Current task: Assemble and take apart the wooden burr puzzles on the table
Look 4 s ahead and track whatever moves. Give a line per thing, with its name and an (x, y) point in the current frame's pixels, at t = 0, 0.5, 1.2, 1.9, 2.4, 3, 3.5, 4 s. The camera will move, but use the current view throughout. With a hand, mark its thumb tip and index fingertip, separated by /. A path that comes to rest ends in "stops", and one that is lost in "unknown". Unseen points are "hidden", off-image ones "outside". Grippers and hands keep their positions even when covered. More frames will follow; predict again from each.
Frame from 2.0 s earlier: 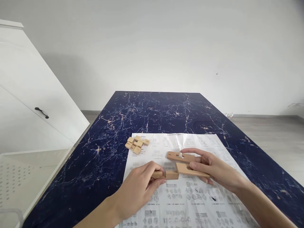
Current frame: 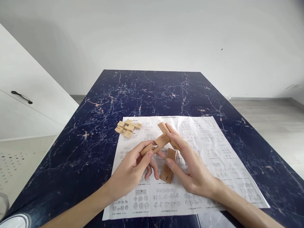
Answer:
flat wooden plank with side notch: (156, 146) (156, 146) (156, 148) (159, 150) stops
flat wooden plank with closed slot: (169, 136) (169, 137) (167, 140) (164, 149) (163, 151) (163, 150) stops
left hand: (157, 150)/(163, 144) (159, 151)/(163, 146) (159, 152)/(165, 149) (161, 154)/(163, 160) (161, 155)/(164, 163) (161, 156)/(162, 165) (162, 155)/(163, 164) (160, 153)/(161, 166)
right hand: (172, 159)/(167, 134) (172, 159)/(167, 136) (172, 162)/(165, 140) (170, 161)/(163, 141) (168, 164)/(160, 143) (170, 162)/(155, 146) stops

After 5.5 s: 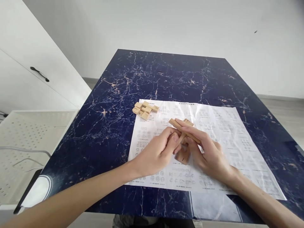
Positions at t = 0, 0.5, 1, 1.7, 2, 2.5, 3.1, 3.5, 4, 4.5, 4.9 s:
flat wooden plank with side notch: (181, 131) (181, 131) (169, 120) (171, 123) (171, 122) (173, 126) (171, 124) (172, 126) (169, 133) (171, 135) (173, 135)
flat wooden plank with closed slot: (183, 130) (183, 131) (172, 120) (173, 123) (173, 123) (176, 125) (174, 121) (176, 123) (176, 129) (177, 132) (179, 132)
flat wooden plank with side notch: (184, 153) (184, 153) (184, 153) (185, 147) (188, 134) (203, 116) (203, 110) (202, 113) (193, 122) (189, 125) (189, 126)
left hand: (181, 135)/(180, 147) (181, 134)/(179, 146) (170, 124)/(171, 133) (170, 127)/(169, 135) (172, 129)/(171, 135) (172, 132)/(171, 139) (165, 130)/(170, 128) (167, 131)/(171, 129) (170, 135)/(171, 133) (172, 135)/(170, 137) (173, 135)/(173, 136)
right hand: (189, 140)/(181, 127) (187, 142)/(182, 126) (191, 136)/(189, 123) (183, 152)/(184, 144) (185, 138)/(188, 133) (210, 117)/(202, 114) (211, 114)/(204, 122) (210, 119)/(200, 129) (204, 129)/(196, 151) (202, 130)/(192, 146) (202, 130)/(195, 147)

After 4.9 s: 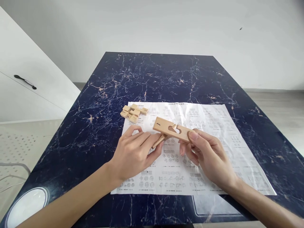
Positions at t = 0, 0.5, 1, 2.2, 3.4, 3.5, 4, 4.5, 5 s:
flat wooden plank with side notch: (160, 140) (163, 143) (165, 145) (168, 145) (168, 145) (168, 145) (170, 144) (171, 144) (172, 142)
flat wooden plank with closed slot: (166, 136) (167, 135) (167, 136) (169, 138) (172, 139) (172, 140) (173, 138) stops
flat wooden plank with side notch: (174, 130) (177, 129) (177, 129) (177, 132) (180, 132) (179, 134) (181, 131) (182, 130) (177, 133)
left hand: (161, 140)/(161, 140) (165, 147)/(163, 144) (171, 157)/(162, 131) (172, 157)/(166, 139) (168, 151)/(164, 151) (169, 151)/(164, 151) (169, 151)/(163, 152) (169, 148)/(167, 151) (169, 150)/(167, 149)
right hand: (189, 132)/(184, 151) (191, 130)/(189, 148) (191, 129)/(189, 149) (191, 133)/(191, 153) (192, 133)/(192, 154) (191, 135)/(192, 155) (194, 133)/(194, 152) (194, 133)/(196, 155) (189, 132)/(195, 158)

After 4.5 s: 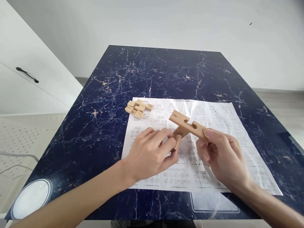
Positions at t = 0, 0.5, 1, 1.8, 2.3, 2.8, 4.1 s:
flat wooden plank with side notch: (177, 140) (178, 138) (174, 136) (172, 133) (174, 130) (173, 130) (179, 129)
flat wooden plank with closed slot: (181, 132) (180, 132) (178, 127) (178, 125) (177, 129) (177, 129) (180, 128)
flat wooden plank with side notch: (190, 125) (185, 128) (179, 127) (176, 126) (176, 128) (176, 128) (178, 130)
left hand: (175, 144)/(173, 147) (175, 145)/(173, 145) (171, 142)/(168, 145) (168, 138)/(167, 136) (168, 135)/(167, 133) (169, 136)/(167, 136) (170, 143)/(163, 144)
right hand: (202, 129)/(203, 152) (197, 128)/(202, 154) (189, 127)/(192, 148) (185, 130)/(189, 147) (181, 136)/(182, 152) (180, 137)/(184, 155) (183, 134)/(190, 153)

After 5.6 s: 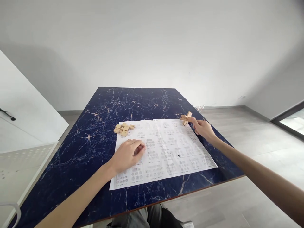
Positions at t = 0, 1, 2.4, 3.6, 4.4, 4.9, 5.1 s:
small notched wooden bar: (121, 132) (124, 134) (131, 147) (134, 135) (128, 127) (134, 127) (136, 130)
small notched wooden bar: (129, 126) (129, 126) (143, 139) (152, 135) (153, 132) (154, 128) (153, 129)
small notched wooden bar: (123, 128) (126, 131) (139, 144) (141, 138) stops
left hand: (145, 148)/(145, 151) (134, 133)/(128, 129) (140, 155)/(135, 143) (138, 138)/(130, 140) (127, 125)/(133, 128) (134, 131)/(137, 124) (136, 135)/(138, 125)

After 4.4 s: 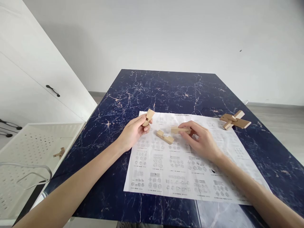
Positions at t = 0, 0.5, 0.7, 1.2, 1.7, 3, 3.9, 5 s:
small notched wooden bar: (148, 118) (156, 119) (159, 124) (162, 125) (144, 113) (163, 131) (172, 138) (173, 144)
small notched wooden bar: (181, 130) (183, 124) (182, 127) (188, 131) (183, 130) (183, 127) (175, 136) (173, 139)
left hand: (148, 115)/(155, 120) (156, 125)/(160, 115) (158, 130)/(161, 117) (160, 128)/(162, 124) (145, 112)/(146, 113) (168, 140)/(168, 122) (177, 150)/(173, 127) (179, 160)/(177, 134)
right hand: (181, 131)/(179, 130) (191, 121)/(182, 122) (191, 123)/(182, 128) (196, 121)/(187, 128) (192, 125)/(185, 125) (193, 125)/(182, 124) (180, 140)/(174, 135) (178, 141)/(176, 137)

